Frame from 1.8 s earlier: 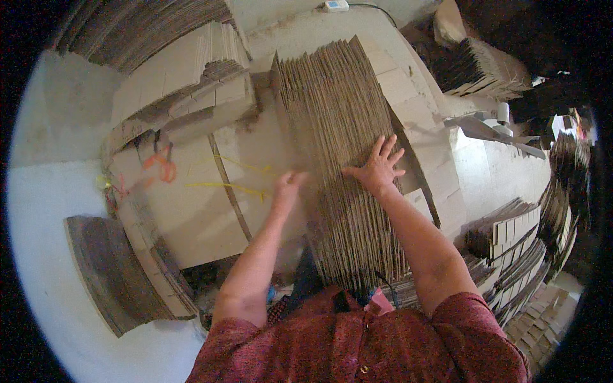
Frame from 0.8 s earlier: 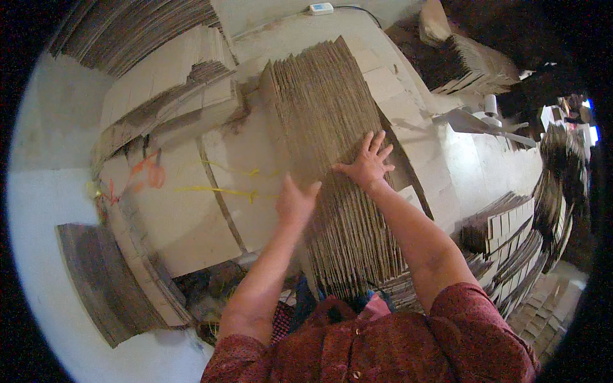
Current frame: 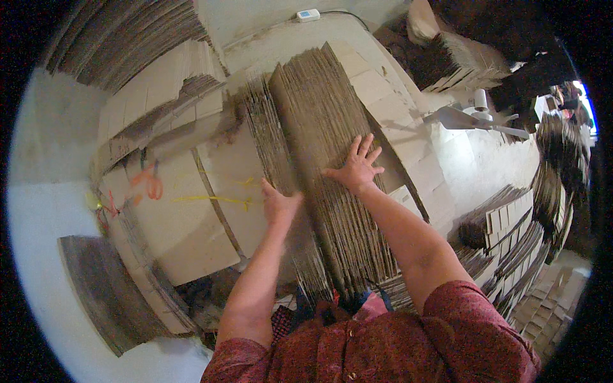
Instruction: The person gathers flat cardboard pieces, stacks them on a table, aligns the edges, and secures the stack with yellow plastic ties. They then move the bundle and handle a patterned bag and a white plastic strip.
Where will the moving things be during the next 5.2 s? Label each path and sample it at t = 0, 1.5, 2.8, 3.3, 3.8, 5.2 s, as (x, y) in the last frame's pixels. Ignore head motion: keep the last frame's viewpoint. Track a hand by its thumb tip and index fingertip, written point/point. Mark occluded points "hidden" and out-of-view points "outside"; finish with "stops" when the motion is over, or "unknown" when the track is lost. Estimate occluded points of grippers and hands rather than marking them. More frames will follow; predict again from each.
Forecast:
left hand: (298, 191)/(261, 179) (311, 195)/(270, 177) (316, 185)/(273, 166) (297, 191)/(257, 171) (319, 190)/(277, 174) (301, 191)/(257, 170)

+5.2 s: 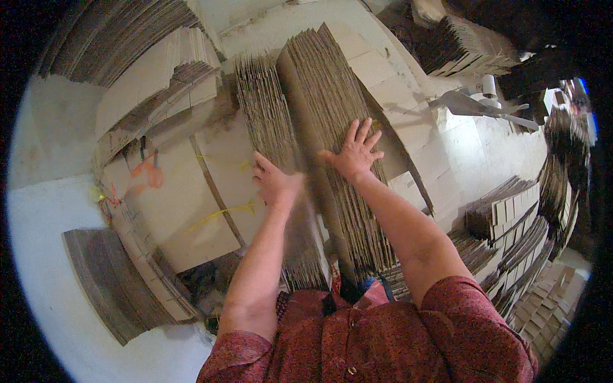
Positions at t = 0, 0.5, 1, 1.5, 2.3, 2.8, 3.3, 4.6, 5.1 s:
left hand: (299, 176)/(255, 155) (311, 176)/(267, 154) (319, 176)/(273, 156) (324, 174)/(275, 155) (318, 176)/(267, 156) (311, 177)/(264, 158) (308, 180)/(258, 159) (299, 171)/(259, 152) (282, 159)/(285, 157)

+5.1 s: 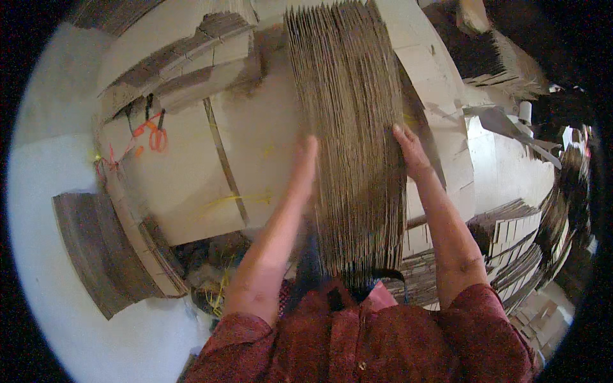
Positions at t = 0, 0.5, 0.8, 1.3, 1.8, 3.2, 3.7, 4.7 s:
stack of flat brown cardboard pieces: (352, 134) (343, 137) (339, 127) (335, 121) (341, 126) (334, 122) (333, 124) (340, 130)
left hand: (312, 138)/(313, 136) (295, 143)/(301, 142) (295, 146)/(292, 143) (383, 108)/(383, 82) (381, 107)/(380, 81) (381, 107)/(380, 83) (285, 132)/(269, 118) (327, 138)/(322, 114)
right hand: (397, 125)/(388, 125) (384, 123)/(385, 117) (386, 127)/(386, 121) (384, 130)/(385, 123) (394, 131)/(401, 120) (394, 148)/(394, 123) (388, 136)/(389, 128) (382, 140)/(380, 132)

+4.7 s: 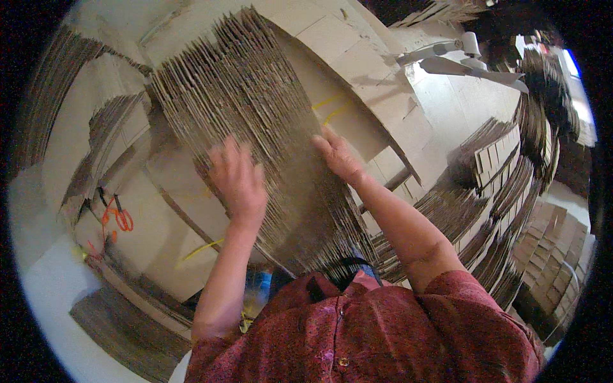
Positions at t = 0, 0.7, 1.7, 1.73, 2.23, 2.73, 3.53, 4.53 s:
stack of flat brown cardboard pieces: (268, 148) (257, 149) (255, 150) (254, 150) (258, 155) (262, 151) (263, 146) (272, 139)
yellow plastic tie: (324, 102) (303, 111) (330, 104) (329, 105) (334, 108) (316, 87) (236, 97) (257, 154)
left hand: (258, 164)/(243, 145) (308, 128)/(308, 121) (305, 130)/(305, 123) (305, 130)/(306, 123) (305, 132)/(305, 123) (311, 129)/(309, 120) (320, 126)/(317, 117) (219, 182)/(213, 176)
right hand: (316, 138)/(313, 128) (310, 118)/(318, 114) (315, 112)/(312, 112) (315, 113)/(312, 113) (317, 126)/(316, 123) (328, 119)/(324, 120) (260, 109)/(256, 109) (223, 178)/(214, 183)

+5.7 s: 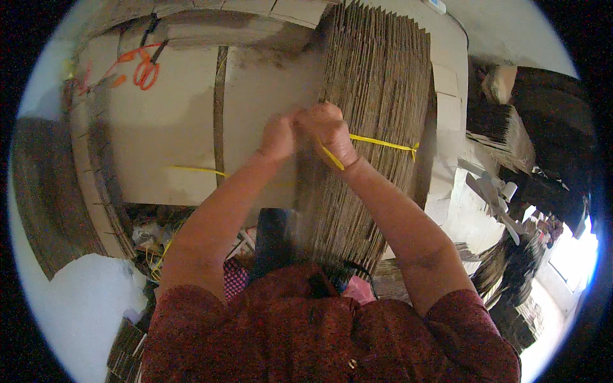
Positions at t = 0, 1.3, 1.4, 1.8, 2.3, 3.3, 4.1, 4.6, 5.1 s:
yellow plastic tie: (369, 141) (377, 142) (375, 142) (378, 145) (371, 143) (389, 142) (383, 136) (377, 133) (381, 131)
left hand: (303, 124)/(302, 118) (291, 104)/(302, 112) (295, 100)/(304, 106) (296, 96)/(304, 99) (296, 94)/(301, 100) (329, 114)/(327, 124) (312, 116)/(313, 112) (319, 127)/(320, 118) (319, 115)/(324, 111)
right hand: (306, 129)/(299, 124) (331, 112)/(327, 131) (334, 109)/(327, 128) (355, 123)/(344, 141) (363, 136)/(355, 147) (339, 122)/(334, 110) (324, 129)/(322, 126) (322, 125)/(321, 115) (329, 113)/(330, 111)

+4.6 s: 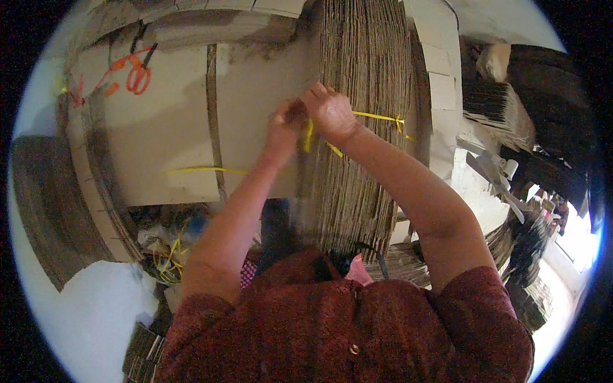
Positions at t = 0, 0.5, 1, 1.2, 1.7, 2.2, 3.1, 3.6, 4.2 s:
stack of flat brown cardboard pieces: (357, 120) (357, 120) (357, 120) (357, 120) (348, 141) (357, 139) (348, 138) (360, 137) (360, 137)
yellow plastic tie: (366, 115) (369, 113) (370, 113) (352, 112) (356, 103) stops
yellow plastic tie: (209, 169) (209, 169) (209, 169) (209, 169) (209, 169) (382, 128) (401, 141) (350, 157) (312, 161)
left hand: (305, 113)/(306, 104) (304, 102)/(309, 97) (298, 103)/(298, 98) (288, 102)/(289, 103) (307, 162)/(286, 143) (380, 203)/(383, 195) (376, 203)/(377, 194) (314, 186)/(300, 174) (324, 186)/(323, 180)
right hand: (308, 111)/(306, 101) (314, 99)/(315, 96) (326, 116)/(328, 111) (356, 118)/(358, 106) (395, 178)/(384, 180) (396, 129)/(389, 128) (410, 164)/(404, 160) (369, 170)/(369, 166) (329, 175)/(326, 171)

